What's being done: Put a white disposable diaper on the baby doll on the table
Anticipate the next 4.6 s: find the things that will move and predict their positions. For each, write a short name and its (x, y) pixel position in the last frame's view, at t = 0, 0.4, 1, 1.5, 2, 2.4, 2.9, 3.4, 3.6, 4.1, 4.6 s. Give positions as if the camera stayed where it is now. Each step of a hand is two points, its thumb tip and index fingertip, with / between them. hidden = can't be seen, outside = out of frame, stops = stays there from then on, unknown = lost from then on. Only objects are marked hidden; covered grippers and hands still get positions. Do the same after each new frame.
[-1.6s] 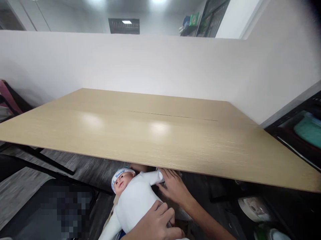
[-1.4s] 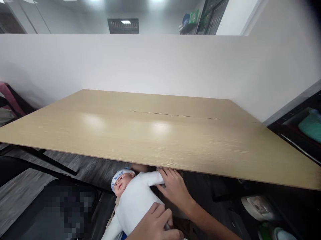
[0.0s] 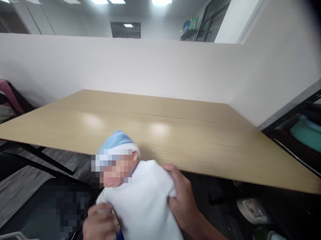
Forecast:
baby doll in white outfit: (148, 210) (164, 172) (166, 164) (164, 153) (165, 126) (164, 114) (163, 113) stops
white disposable diaper: (171, 186) (171, 186) (171, 186) (171, 186) (171, 186) (171, 186) (171, 186) (171, 186) (171, 186) (171, 186) (169, 197)
left hand: (135, 227)/(139, 208) (140, 156)/(137, 143) (143, 151)/(142, 143) (139, 145)/(133, 140) (146, 122)/(142, 120) (147, 112)/(144, 107) (144, 113)/(143, 108) (145, 112)/(144, 106) (144, 112)/(142, 106) (156, 164)/(156, 157) (169, 184)/(168, 187)
right hand: (166, 188)/(158, 170) (181, 152)/(179, 148) (191, 157)/(190, 154) (188, 149)/(190, 148) (185, 128)/(185, 126) (181, 116)/(184, 115) (182, 116)/(183, 113) (184, 116)/(185, 111) (186, 119)/(189, 112) unknown

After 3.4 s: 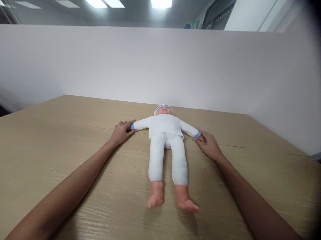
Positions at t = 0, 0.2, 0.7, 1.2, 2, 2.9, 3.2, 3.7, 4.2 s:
left hand: (136, 130)/(135, 120) (135, 132)/(132, 121) outside outside unknown
right hand: (195, 138)/(195, 129) (197, 143)/(202, 132) unknown

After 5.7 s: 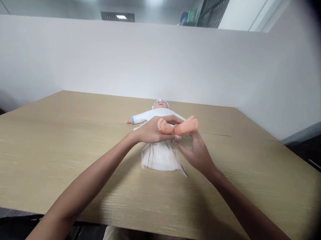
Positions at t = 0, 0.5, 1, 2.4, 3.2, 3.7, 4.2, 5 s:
baby doll in white outfit: (161, 116) (163, 126) (161, 126) (162, 120) (162, 134) stops
white disposable diaper: (161, 153) (161, 153) (161, 153) (162, 126) (161, 144) (161, 151) (162, 152) (161, 149)
left hand: (180, 140)/(187, 126) (149, 159)/(155, 150) (133, 160)/(151, 157) (158, 112)/(157, 115) (152, 126)/(151, 125) (181, 144)/(177, 137) (179, 149)/(177, 135) (171, 143)/(175, 130)
right hand: (176, 140)/(182, 127) (186, 157)/(176, 151) (187, 159)/(174, 157) (172, 115)/(169, 118) (179, 133)/(178, 135) (185, 148)/(189, 151) (187, 146)/(194, 155) (176, 149)/(172, 137)

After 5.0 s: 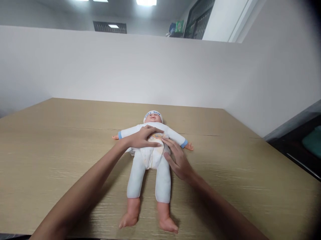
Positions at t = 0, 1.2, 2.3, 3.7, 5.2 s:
white disposable diaper: (152, 153) (149, 153) (145, 153) (152, 148) (150, 150)
left hand: (161, 146)/(165, 133) (128, 139)/(123, 147) (134, 135)/(133, 137) (148, 161)/(144, 162) (144, 153)/(142, 153)
right hand: (165, 151)/(161, 140) (139, 142)/(140, 140) (151, 140)/(143, 140) (156, 166)/(156, 162) (157, 157)/(160, 160)

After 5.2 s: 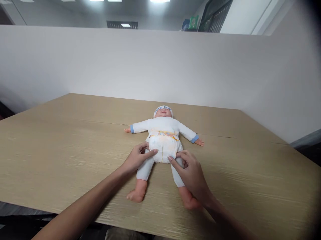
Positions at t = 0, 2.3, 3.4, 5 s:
baby doll in white outfit: (164, 135) outside outside outside
white disposable diaper: (164, 147) outside outside hidden
left hand: (158, 149)/(155, 150) outside outside outside
right hand: (171, 155)/(173, 158) outside outside unknown

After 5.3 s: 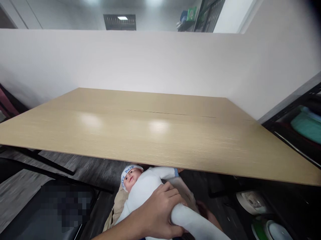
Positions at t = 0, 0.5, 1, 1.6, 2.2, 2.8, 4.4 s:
baby doll in white outfit: (148, 201) (149, 203) (150, 204) (147, 207) (157, 208) (170, 164) (164, 112)
white disposable diaper: (185, 193) hidden hidden (181, 210) hidden hidden hidden
left hand: (185, 233)/(189, 210) outside/(188, 218) outside/(185, 219) outside/(185, 226) (116, 202)/(108, 181) (146, 151)/(147, 139) (145, 109)/(140, 105)

